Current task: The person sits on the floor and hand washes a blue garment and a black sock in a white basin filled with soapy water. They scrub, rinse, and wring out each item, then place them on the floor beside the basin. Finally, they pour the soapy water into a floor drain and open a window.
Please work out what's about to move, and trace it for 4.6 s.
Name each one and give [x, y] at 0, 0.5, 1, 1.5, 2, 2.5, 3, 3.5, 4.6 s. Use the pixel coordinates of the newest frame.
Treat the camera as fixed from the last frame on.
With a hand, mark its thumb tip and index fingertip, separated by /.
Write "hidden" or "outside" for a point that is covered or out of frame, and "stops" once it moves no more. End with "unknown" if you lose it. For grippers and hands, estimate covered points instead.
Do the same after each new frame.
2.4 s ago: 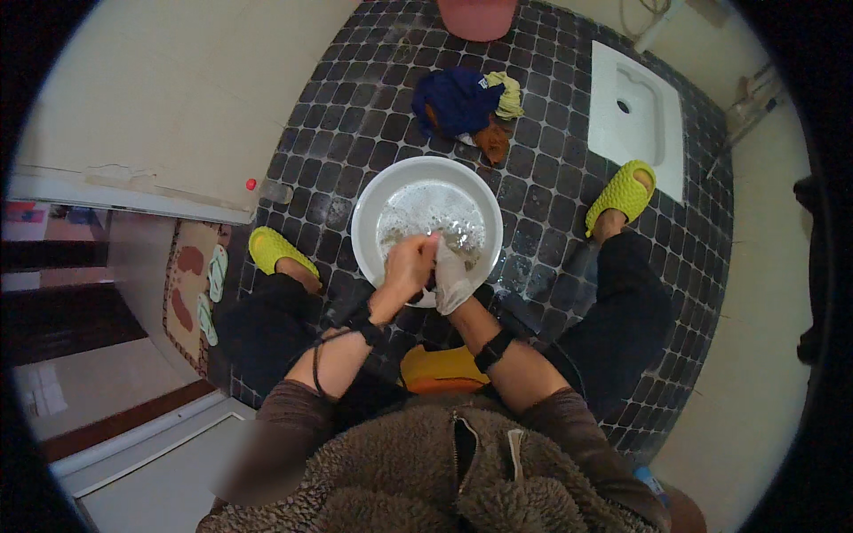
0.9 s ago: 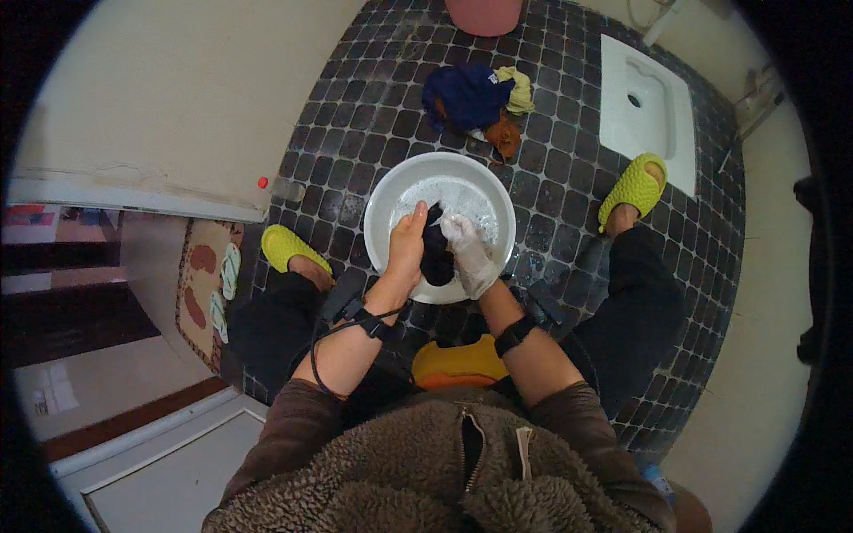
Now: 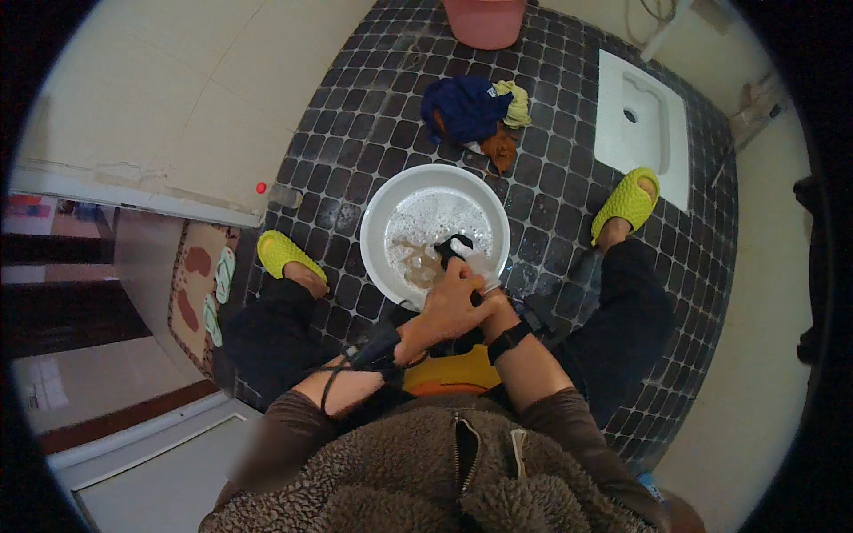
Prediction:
black sock: [453, 251] [436, 270] [461, 258] [476, 250] [460, 265] [446, 270] [481, 263] [455, 258] [469, 251]
left hand: [470, 289]/[470, 278] [422, 244]/[415, 241] [434, 258]/[429, 242] [474, 261]/[468, 262] [454, 255]/[445, 256] [435, 239]/[430, 248] [487, 264]/[483, 261] [443, 255]/[431, 248] [476, 264]/[466, 256]
right hand: [455, 247]/[436, 246] [449, 239]/[444, 245] [465, 239]/[474, 247] [467, 252]/[456, 251] [471, 237]/[470, 251] [457, 245]/[458, 249] [478, 237]/[473, 239] [467, 244]/[471, 253] [473, 232]/[462, 241]

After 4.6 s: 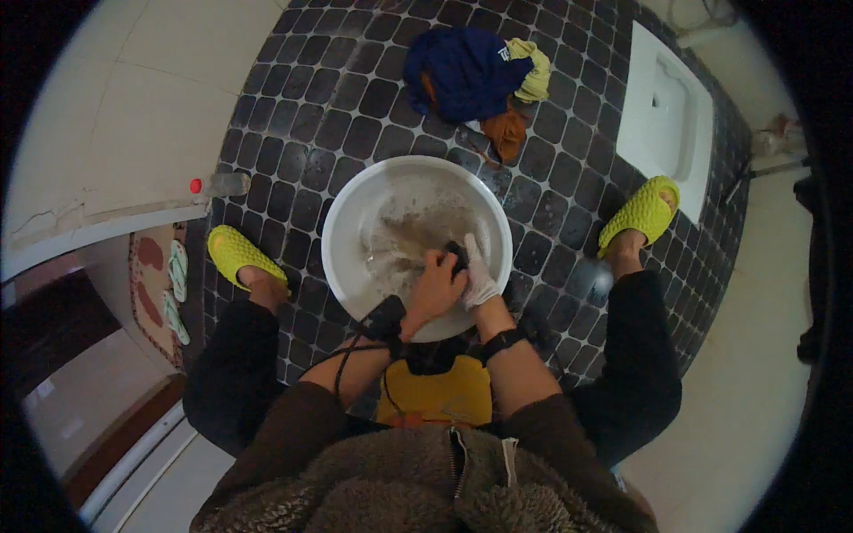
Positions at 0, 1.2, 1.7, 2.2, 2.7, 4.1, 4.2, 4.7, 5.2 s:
black sock: [456, 256] [422, 274] [457, 253] [410, 290] hidden [411, 289] [411, 286] hidden hidden
left hand: [464, 274]/[452, 259] [419, 245]/[415, 245] [461, 286]/[460, 273] [414, 246]/[432, 255] [434, 270]/[423, 269] [402, 297]/[395, 286] [404, 296]/[396, 284] [403, 178]/[353, 127] [347, 270]/[334, 266]
right hand: [463, 236]/[448, 240] [431, 253]/[427, 262] [453, 251]/[441, 252] [404, 297]/[400, 281] [400, 295]/[397, 292] [410, 297]/[411, 287] [412, 292]/[415, 280] [463, 272]/[476, 257] [487, 261]/[490, 257]

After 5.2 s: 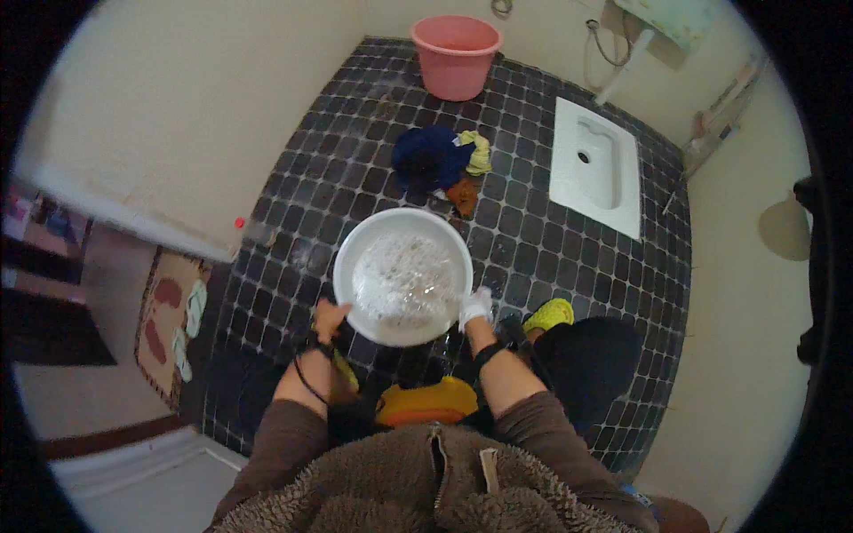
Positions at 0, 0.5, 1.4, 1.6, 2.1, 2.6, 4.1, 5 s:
white plastic basin: [403, 277] [407, 296] [585, 189] [605, 188] [611, 197] [639, 165] [740, 112] hidden
left hand: [349, 305]/[338, 306] [357, 326]/[354, 323] [537, 172]/[531, 174] [561, 164]/[555, 169] [581, 173]/[575, 178] [610, 162]/[602, 176] [777, 191]/[769, 206] [810, 247]/[801, 256]
right hand: [458, 291]/[462, 292] [449, 339]/[453, 336] [610, 254]/[608, 254] [625, 244]/[624, 246] [636, 243]/[630, 248] [665, 172]/[665, 175] unknown

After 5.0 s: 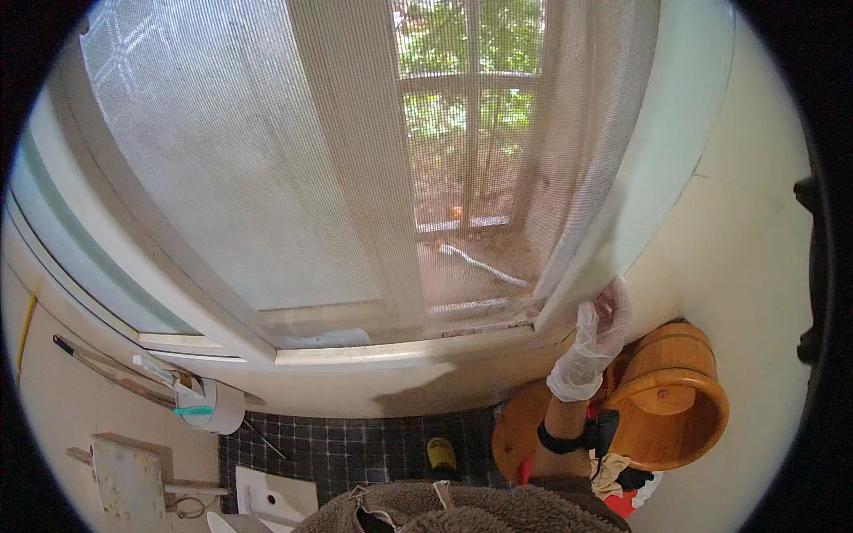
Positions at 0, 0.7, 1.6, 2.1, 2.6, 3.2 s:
white plastic basin: [237, 525] [227, 501] [223, 490] hidden hidden hidden
sliding mesh window screen: [373, 173] [176, 215] [191, 253] stops
sliding frosted glass window pane: [260, 173] [260, 173] [158, 202] [186, 251] stops
left hand: [256, 460]/[266, 458] [253, 452]/[263, 450] [241, 455]/[251, 452] [243, 474]/[252, 470] [240, 532]/[248, 526] outside
right hand: [585, 303]/[614, 281] [417, 297]/[449, 194] [258, 344]/[269, 251] [438, 306]/[431, 297] [439, 302]/[434, 291] [443, 304]/[441, 291]

